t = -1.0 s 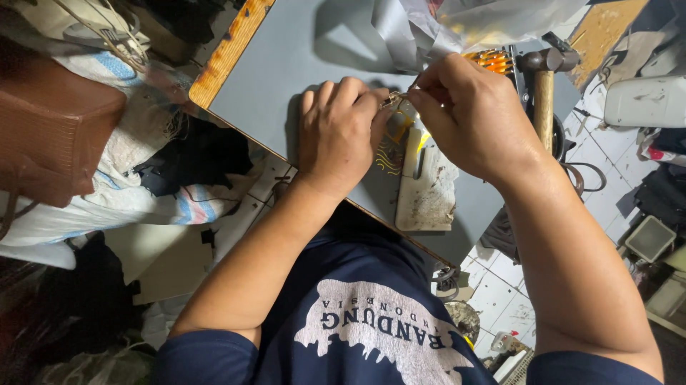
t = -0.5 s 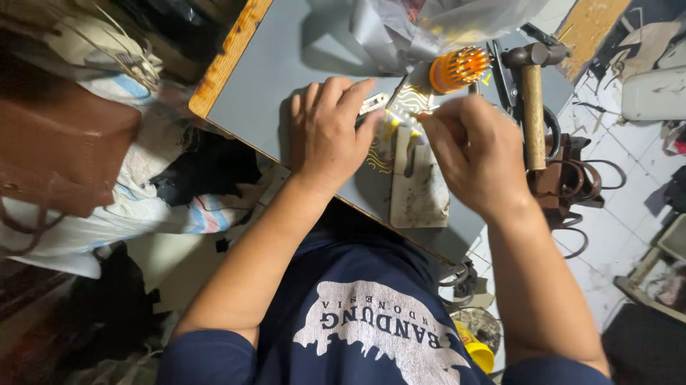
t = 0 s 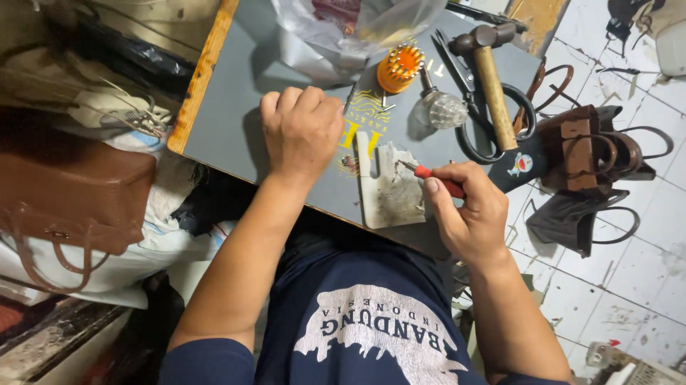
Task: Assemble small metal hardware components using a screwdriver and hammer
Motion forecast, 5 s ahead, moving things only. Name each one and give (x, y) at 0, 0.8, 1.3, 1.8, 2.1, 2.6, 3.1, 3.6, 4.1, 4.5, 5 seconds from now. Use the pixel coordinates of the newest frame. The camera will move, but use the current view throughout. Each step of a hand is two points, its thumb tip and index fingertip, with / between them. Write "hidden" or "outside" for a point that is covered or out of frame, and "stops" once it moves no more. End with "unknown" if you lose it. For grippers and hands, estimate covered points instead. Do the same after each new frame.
red-handled screwdriver: (431, 176) (447, 171) (348, 116) hidden hidden hidden hidden hidden (327, 107) (329, 101) (355, 112)
gold metal clasp plate on dark strap: hidden hidden (322, 114) (313, 115) (307, 118) (305, 116) (305, 118) (304, 119) (302, 118) (307, 109) (320, 110)
left hand: (339, 103)/(334, 111) (316, 107)/(322, 92) (321, 127)/(315, 116) (314, 121)/(310, 115) (310, 122)/(307, 114) (309, 121)/(310, 117) (306, 118)/(306, 119) (310, 119)/(307, 116) (307, 117)/(307, 113) (309, 119)/(308, 114) (318, 121)/(311, 116)
right hand: (426, 178)/(430, 173) (445, 175)/(446, 167) (333, 117)/(336, 110) (321, 112)/(328, 108) (314, 109)/(339, 109) (312, 107)/(309, 94) (311, 110)/(312, 87) (307, 111)/(306, 91) (310, 112)/(308, 91) (318, 110)/(314, 90) (342, 109)/(356, 114)

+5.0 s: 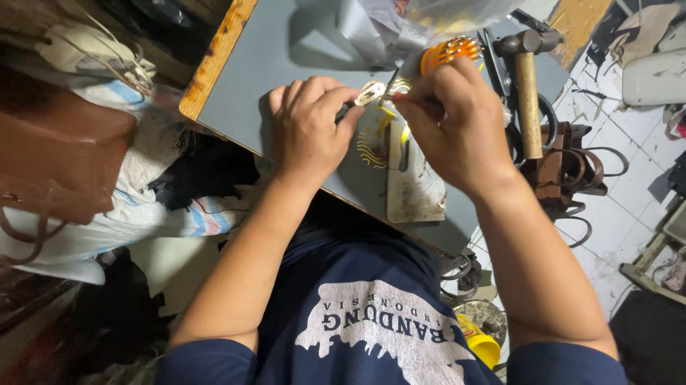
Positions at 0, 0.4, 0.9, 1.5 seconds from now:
red-handled screwdriver: (416, 103) (477, 174) (475, 174) (482, 180)
gold metal clasp plate on dark strap: (369, 94) (381, 112) (380, 121) (381, 121)
left hand: (364, 105)/(357, 99) (371, 124)/(368, 114) (369, 123)/(367, 121) (361, 121)/(369, 114)
right hand: (401, 97)/(418, 104) (472, 172)/(482, 176) (467, 176)/(480, 180) (469, 188)/(488, 184)

